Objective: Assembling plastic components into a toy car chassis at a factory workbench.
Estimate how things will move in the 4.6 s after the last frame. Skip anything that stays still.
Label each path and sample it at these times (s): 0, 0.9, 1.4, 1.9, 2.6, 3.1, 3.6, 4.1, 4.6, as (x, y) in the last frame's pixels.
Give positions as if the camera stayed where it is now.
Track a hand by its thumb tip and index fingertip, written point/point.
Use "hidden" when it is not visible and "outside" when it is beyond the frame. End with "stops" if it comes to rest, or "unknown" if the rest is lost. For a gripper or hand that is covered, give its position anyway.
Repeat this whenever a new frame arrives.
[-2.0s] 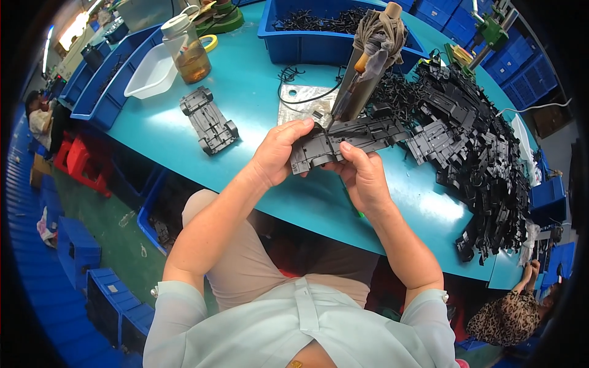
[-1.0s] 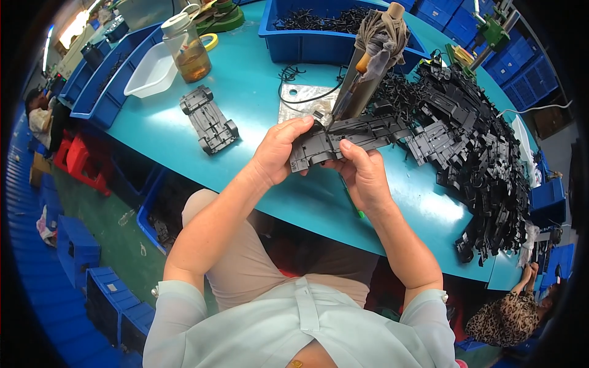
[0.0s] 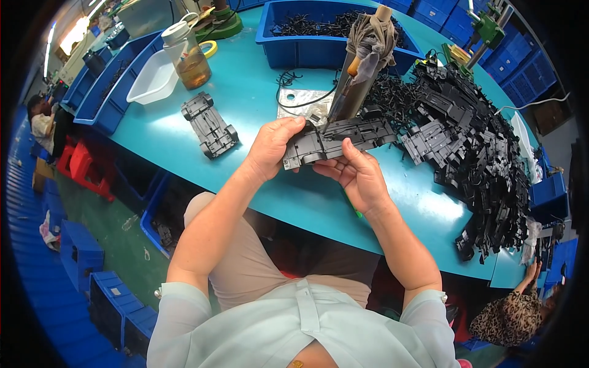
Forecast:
black plastic toy car chassis: (339, 140) (335, 134) (335, 133) (335, 133) (337, 135) (337, 136) (336, 137) (337, 156) (339, 153)
left hand: (301, 117)/(311, 127) (300, 112)/(308, 124) (299, 112)/(309, 123) (299, 112)/(310, 125) (301, 113)/(309, 126) (302, 114)/(310, 127) (302, 114)/(309, 123) (295, 137)/(303, 145) (304, 129)/(311, 140)
right hand: (351, 136)/(328, 145) (349, 133)/(326, 138) (347, 134)/(326, 138) (343, 135)/(326, 137) (344, 136)/(326, 138) (344, 138)/(329, 142) (342, 140)/(328, 146) (338, 162)/(325, 170) (339, 158)/(331, 164)

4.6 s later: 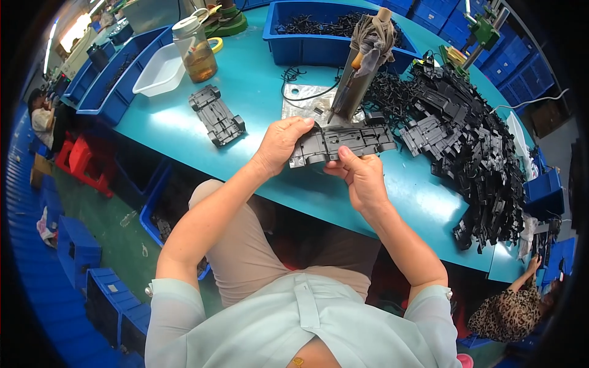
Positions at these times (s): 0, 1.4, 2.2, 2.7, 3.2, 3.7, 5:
black plastic toy car chassis: (341, 143) (339, 124) (340, 120) (340, 121) (340, 122) (339, 121) (355, 164)
left hand: (309, 120)/(315, 130) (312, 98)/(315, 108) (311, 96)/(316, 109) (312, 97)/(317, 111) (312, 98)/(313, 110) (313, 98)/(313, 109) (304, 148)/(313, 153)
right hand: (342, 146)/(334, 153) (346, 124)/(338, 133) (348, 122)/(338, 129) (349, 122)/(339, 131) (348, 122)/(338, 131) (349, 120)/(339, 130) (350, 184)/(345, 191)

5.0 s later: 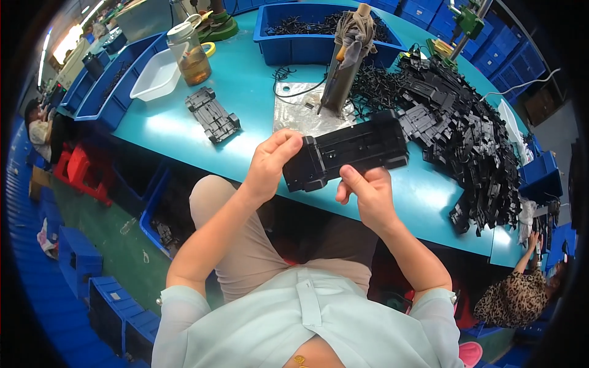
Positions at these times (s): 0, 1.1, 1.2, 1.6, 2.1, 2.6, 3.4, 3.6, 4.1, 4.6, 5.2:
black plastic toy car chassis: (346, 153) (313, 233) (322, 236) (334, 242) (314, 191) (293, 186) (287, 187) (283, 186) (280, 191) (276, 190) (272, 188)
left hand: (297, 140)/(306, 144) (269, 182)/(287, 183) (259, 175)/(286, 187) (298, 212)/(303, 215) (282, 222)/(277, 205) (285, 232)/(276, 216) (284, 240)/(275, 232) (282, 240)/(273, 233) (276, 242)/(268, 237) (274, 245)/(265, 242) (271, 243)/(260, 238)
right hand: (343, 171)/(338, 180) (331, 225)/(322, 217) (328, 238)/(326, 219) (333, 241)/(323, 215) (317, 238)/(327, 224) (300, 235)/(306, 225) (293, 245)/(300, 232) (293, 245)/(299, 232) (288, 248)/(292, 236) stops

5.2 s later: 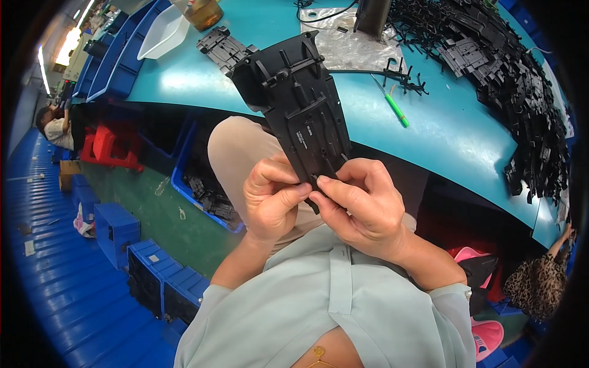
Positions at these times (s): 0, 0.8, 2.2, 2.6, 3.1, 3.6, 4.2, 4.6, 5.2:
black plastic toy car chassis: (304, 120) (296, 118) (269, 129) (268, 130) (261, 132) (264, 131) (283, 136) (311, 138) (327, 138)
left hand: (305, 189)/(291, 184) (295, 188)/(284, 184) (277, 198)/(274, 198) (275, 198)/(273, 198) (276, 189)/(268, 181) (269, 186)/(262, 183) (284, 191)/(272, 186) (285, 186)/(283, 177) (288, 188)/(286, 184)
right hand: (322, 195)/(328, 180) (313, 197)/(319, 181) (301, 203)/(302, 189) (298, 204)/(298, 189) (295, 207)/(297, 191) (314, 188)/(326, 170) (319, 179)/(322, 183) (309, 185)/(311, 166) (313, 178)/(310, 164)

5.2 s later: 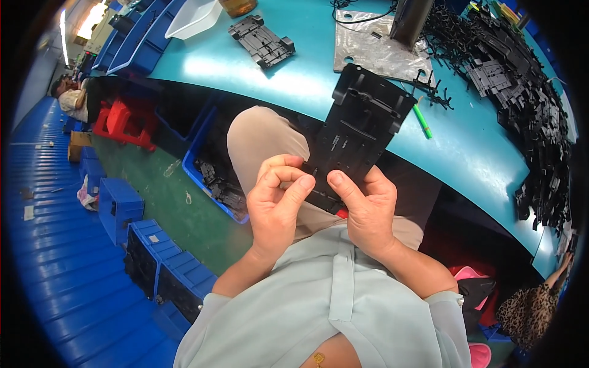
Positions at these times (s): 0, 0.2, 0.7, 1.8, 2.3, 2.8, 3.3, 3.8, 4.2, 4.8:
black plastic toy car chassis: (354, 138) (356, 139) (358, 145) (358, 148) (360, 153) (360, 153) (366, 153) (362, 154) (359, 154) (357, 154)
right hand: (336, 175)/(335, 161) (334, 181)/(333, 162) (329, 188)/(334, 165) (328, 190)/(333, 168) (327, 190)/(333, 170) (326, 193)/(332, 173) (331, 189)/(337, 168) stops

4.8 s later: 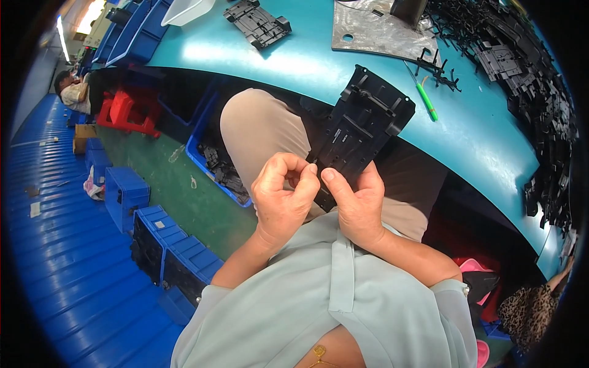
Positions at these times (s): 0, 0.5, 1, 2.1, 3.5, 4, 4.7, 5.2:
black plastic toy car chassis: (357, 135) (359, 136) (361, 136) (319, 100) (295, 96) stops
left hand: (311, 167)/(303, 169) (317, 167)/(309, 170) (321, 165)/(318, 149) (310, 157)/(300, 145) (313, 161)/(302, 130) (311, 170)/(298, 146) (299, 164)/(301, 139) (296, 158)/(299, 138)
right hand: (329, 172)/(334, 153) (333, 173)/(337, 152) (340, 175)/(341, 151) (339, 164)/(360, 141) (337, 151)/(337, 140) (336, 159)/(331, 146) (334, 155)/(334, 140) (319, 171)/(326, 150)

